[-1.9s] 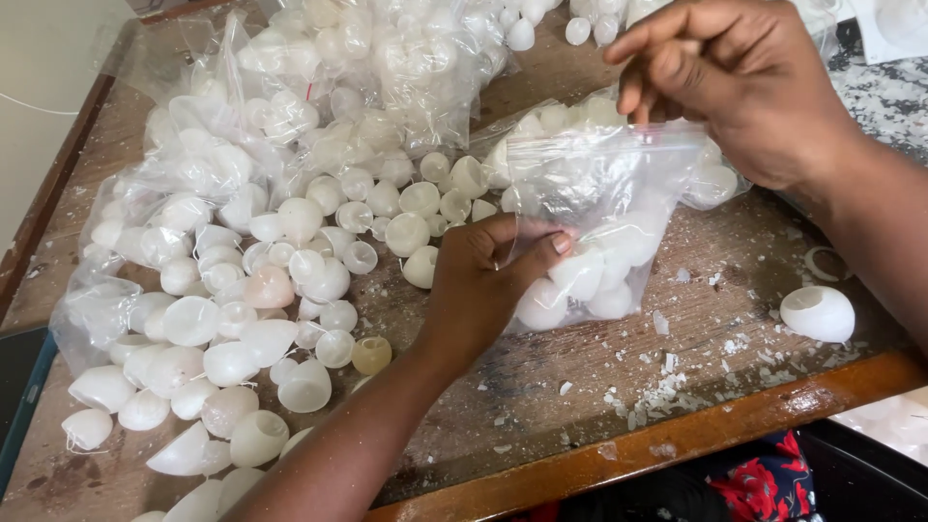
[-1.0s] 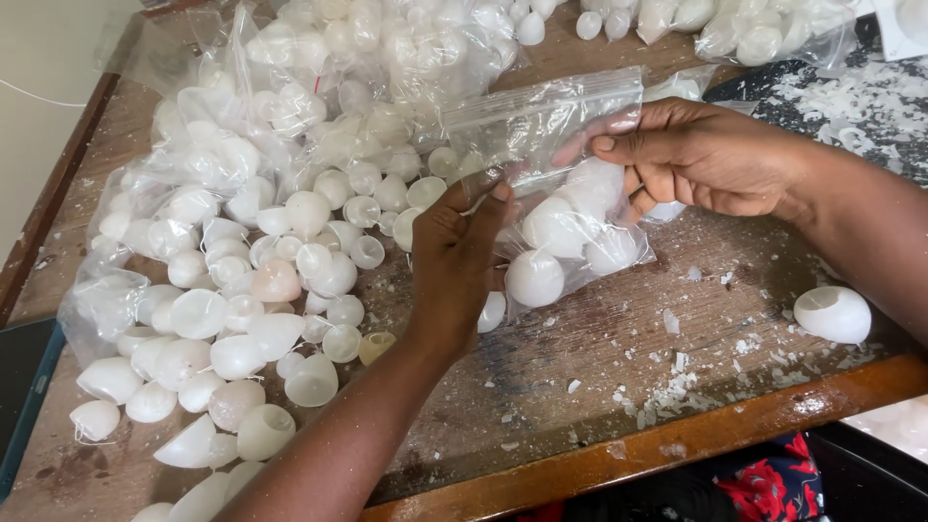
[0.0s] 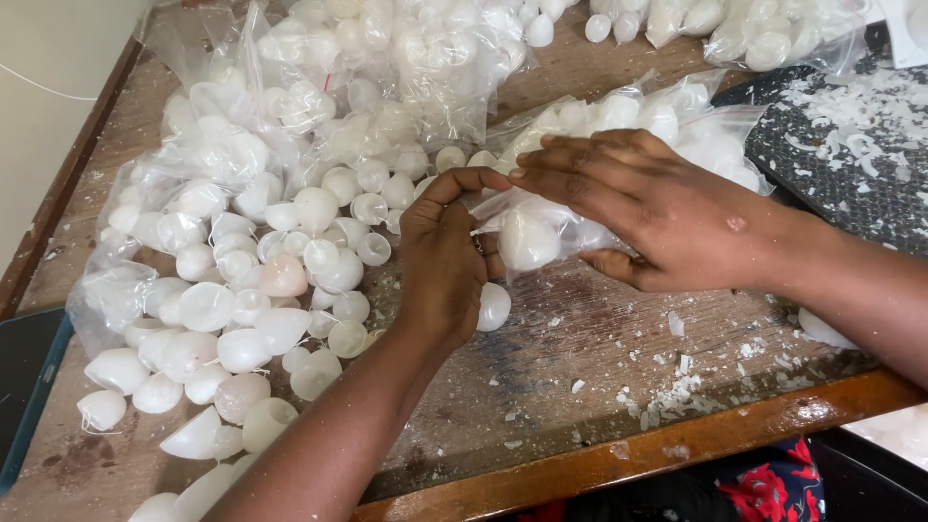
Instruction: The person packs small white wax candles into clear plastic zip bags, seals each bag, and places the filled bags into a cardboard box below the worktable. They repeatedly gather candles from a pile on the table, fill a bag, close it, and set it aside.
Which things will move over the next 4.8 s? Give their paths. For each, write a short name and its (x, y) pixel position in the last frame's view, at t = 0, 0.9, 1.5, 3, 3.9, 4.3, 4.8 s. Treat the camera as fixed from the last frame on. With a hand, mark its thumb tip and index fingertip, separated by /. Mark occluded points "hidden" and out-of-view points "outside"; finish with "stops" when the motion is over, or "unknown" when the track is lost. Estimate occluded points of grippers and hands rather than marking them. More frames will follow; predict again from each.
clear zip bag of large white candles: (544, 232) (573, 199) (563, 200) (562, 217) outside outside outside
left hand: (473, 203)/(502, 190) (555, 210)/(533, 193) (571, 223)/(560, 209) (568, 231)/(542, 177) outside outside outside
right hand: (586, 261)/(531, 175) (621, 195)/(592, 179) (582, 184)/(550, 169) (596, 233)/(596, 179) outside outside outside

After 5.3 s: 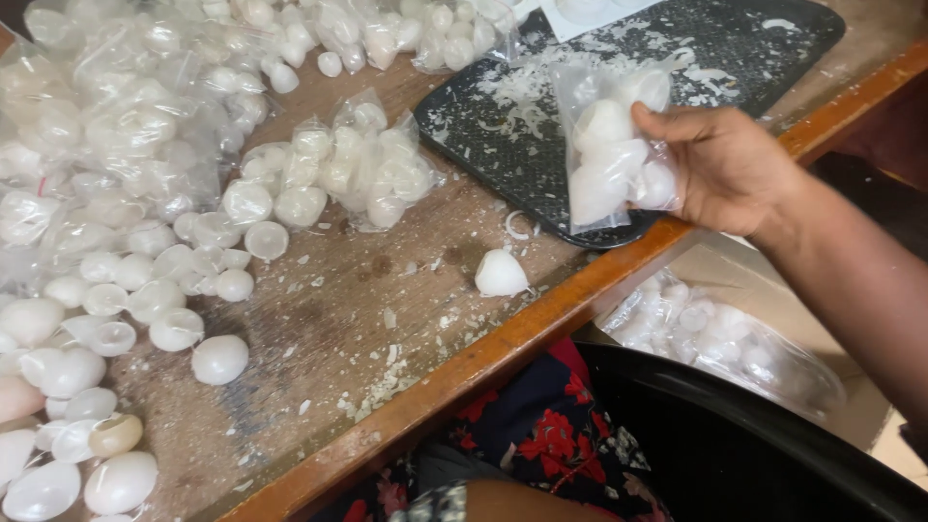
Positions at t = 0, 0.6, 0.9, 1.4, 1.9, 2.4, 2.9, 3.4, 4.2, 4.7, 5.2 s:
clear zip bag of large white candles: (616, 148) (787, 253) (728, 320) (735, 332) (715, 324) hidden hidden hidden hidden hidden hidden
clear zip bag of small white candles: (389, 177) (389, 177) (389, 177) (389, 177) (389, 177) (389, 177) (389, 177) (363, 195) (493, 289) (490, 262) (464, 250)
egg-shaped white wax candle: (500, 274) (500, 274) (500, 274) (500, 274) (500, 274) (500, 274) (500, 274) (393, 326) (263, 314) (163, 304) (163, 304)
large clear plastic liner bag: (718, 341) (736, 352) (715, 353) (712, 349) (710, 349) (693, 356) stops
left hand: outside (710, 290)/(708, 281) (685, 318)/(681, 306) (680, 316)/(680, 313) (686, 328)/(686, 326) (726, 297)/(734, 262) (502, 366)/(542, 301) (386, 436)/(412, 407) (269, 314)/(249, 321) (337, 284)/(427, 254) (370, 242)/(390, 228)
right hand: (642, 108)/(606, 126) (795, 252)/(766, 237) (735, 309)/(742, 309) (733, 346)/(787, 326) (688, 349)/(721, 311) (733, 312)/(714, 261) (540, 233)/(520, 207) (334, 155)/(312, 147) (498, 190)/(453, 193) (507, 162)/(501, 170) (498, 226)/(478, 216)

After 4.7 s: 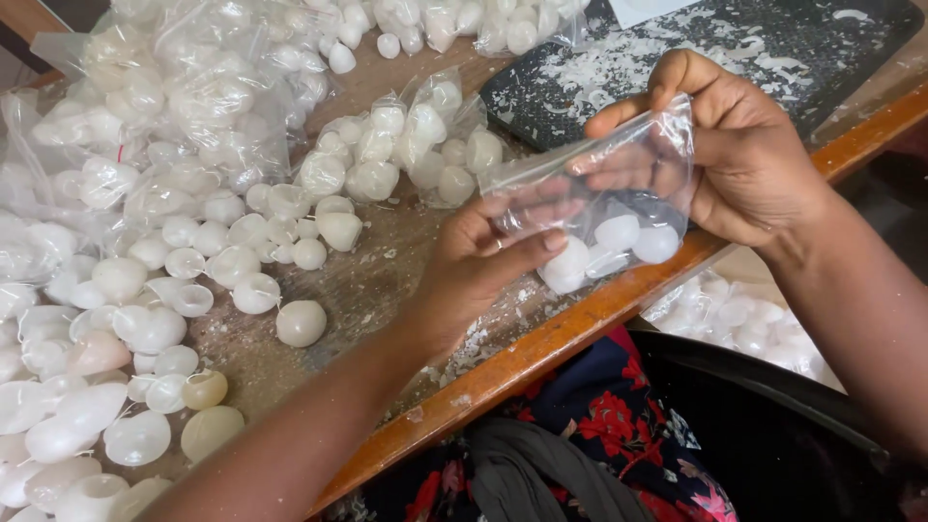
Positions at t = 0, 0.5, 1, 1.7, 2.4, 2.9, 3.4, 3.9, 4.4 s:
clear zip bag of small white candles: (597, 215) (557, 211) (558, 212) (553, 215) (553, 222) (558, 223) (567, 221) (543, 223) (527, 205)
left hand: (520, 208)/(571, 195) (507, 188)/(521, 178) (503, 196)/(506, 180) (482, 187)/(485, 193) (486, 190)/(479, 191) (465, 191)/(476, 182) (533, 216)/(498, 183) (528, 237)/(492, 188) (540, 213)/(514, 171)
right hand: (651, 117)/(656, 120) (614, 180)/(595, 172) (607, 162)/(597, 160) (606, 162)/(593, 159) (598, 180)/(583, 151) (610, 175)/(592, 164) (635, 185)/(606, 180) (588, 241)/(562, 224) (564, 258)/(560, 204)

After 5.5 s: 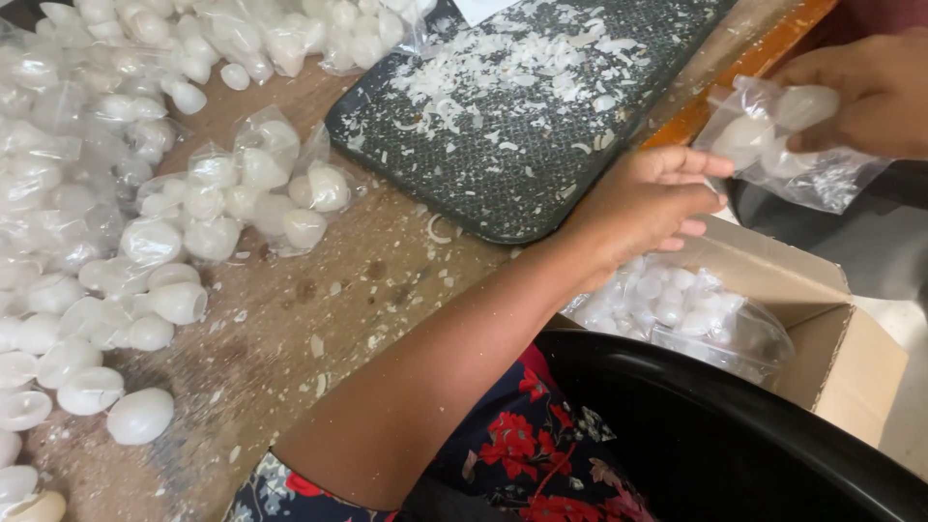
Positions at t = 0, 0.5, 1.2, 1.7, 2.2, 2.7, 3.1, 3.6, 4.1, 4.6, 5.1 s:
clear zip bag of small white candles: (783, 142) (706, 217) (650, 309) (613, 338) (617, 330) hidden hidden hidden hidden hidden hidden
clear zip bag of white and pinkish candles: (271, 174) (271, 174) (271, 174) (271, 174) (271, 174) (271, 174) (271, 174) (234, 191) (230, 181) (303, 269) (311, 267)
large clear plastic liner bag: (682, 316) (682, 316) (682, 316) (689, 328) (693, 309) (237, 452) stops
left hand: (724, 197)/(727, 165) (724, 239)/(686, 244) (636, 303)/(627, 306) (581, 320)/(574, 314) (592, 295)/(595, 295) (677, 253)/(674, 239) (281, 270)/(281, 252) (103, 303)/(111, 292) (141, 277)/(186, 268) (214, 239)/(267, 240) (191, 222)/(203, 228)
right hand: (782, 140)/(758, 85) (730, 231)/(689, 206) (672, 301)/(662, 289) (636, 349)/(623, 335) (639, 366)/(605, 346) (686, 311)/(670, 296) (439, 191)/(397, 194) (245, 164)/(137, 126) (263, 189)/(237, 199) (332, 358)/(316, 350) (352, 211)/(354, 217)

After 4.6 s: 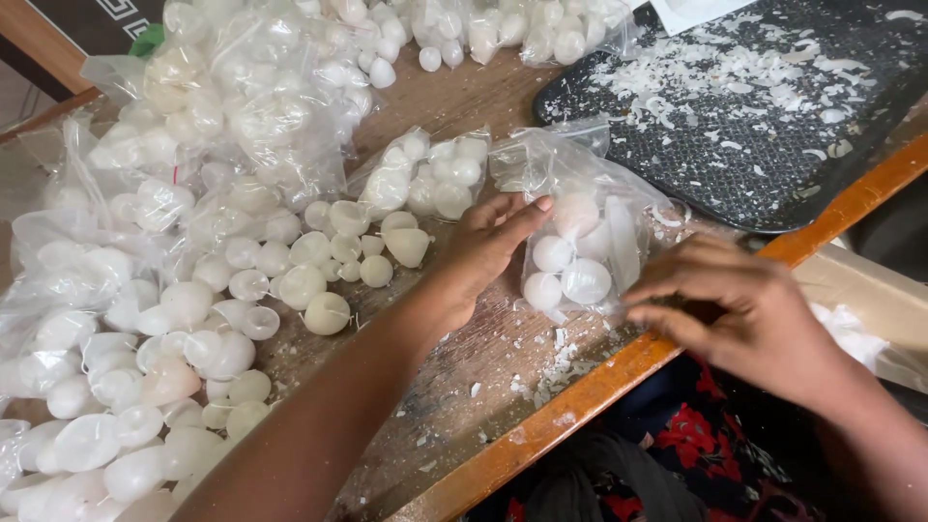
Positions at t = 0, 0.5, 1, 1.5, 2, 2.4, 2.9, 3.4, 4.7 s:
clear zip bag of white and pinkish candles: (580, 244) (580, 243) (566, 241) (573, 246) (573, 256) (563, 258) (540, 267) (627, 204) (894, 314)
left hand: (550, 207)/(543, 216) (546, 190)/(536, 198) (529, 194)/(534, 183) (541, 199)/(554, 187) (491, 231)/(512, 236) (530, 271)/(510, 243) (530, 271)/(519, 223) (562, 130)/(590, 173) outside/(862, 241)
right hand: (654, 314)/(637, 307) (652, 198)/(636, 204) (637, 175)/(625, 166) (626, 190)/(613, 187) (631, 202)/(613, 217) (646, 221)/(593, 236) (591, 298)/(566, 263) (692, 201)/(652, 172) (907, 298)/(874, 280)

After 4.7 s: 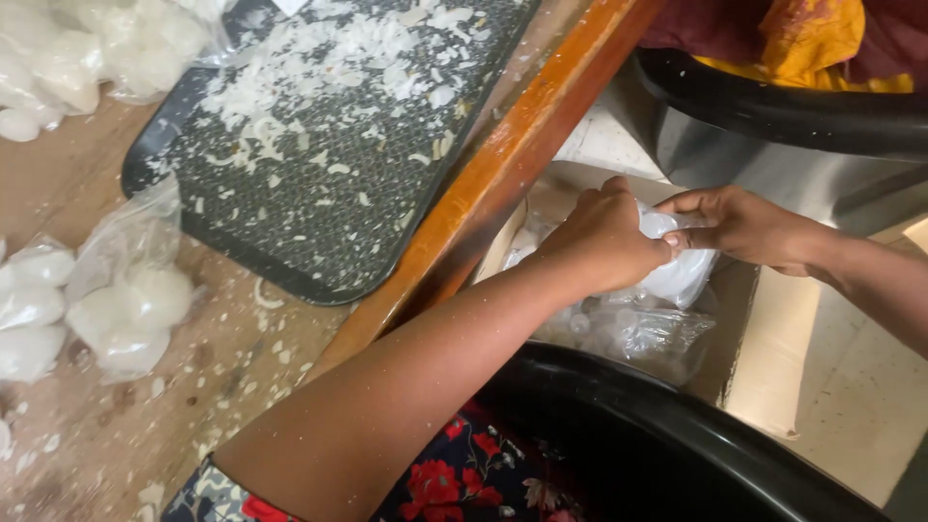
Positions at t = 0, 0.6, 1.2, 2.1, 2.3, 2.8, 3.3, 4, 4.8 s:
large clear plastic liner bag: (624, 322) (624, 297) (614, 275) (611, 287) stops
left hand: (672, 243)/(613, 196) (675, 257)/(653, 212) (681, 268)/(670, 235) (689, 274)/(676, 243) (687, 272)/(675, 241) (670, 289)/(649, 262) (610, 300)/(605, 293) (593, 309)/(594, 284) (586, 316)/(590, 282)
right hand: (669, 246)/(648, 226) (609, 301)/(599, 290) (598, 326)/(582, 323) (602, 288)/(591, 286) (634, 266)/(613, 275) (620, 318)/(608, 297) (601, 330)/(591, 262) (613, 314)/(602, 264) (610, 315)/(600, 258)

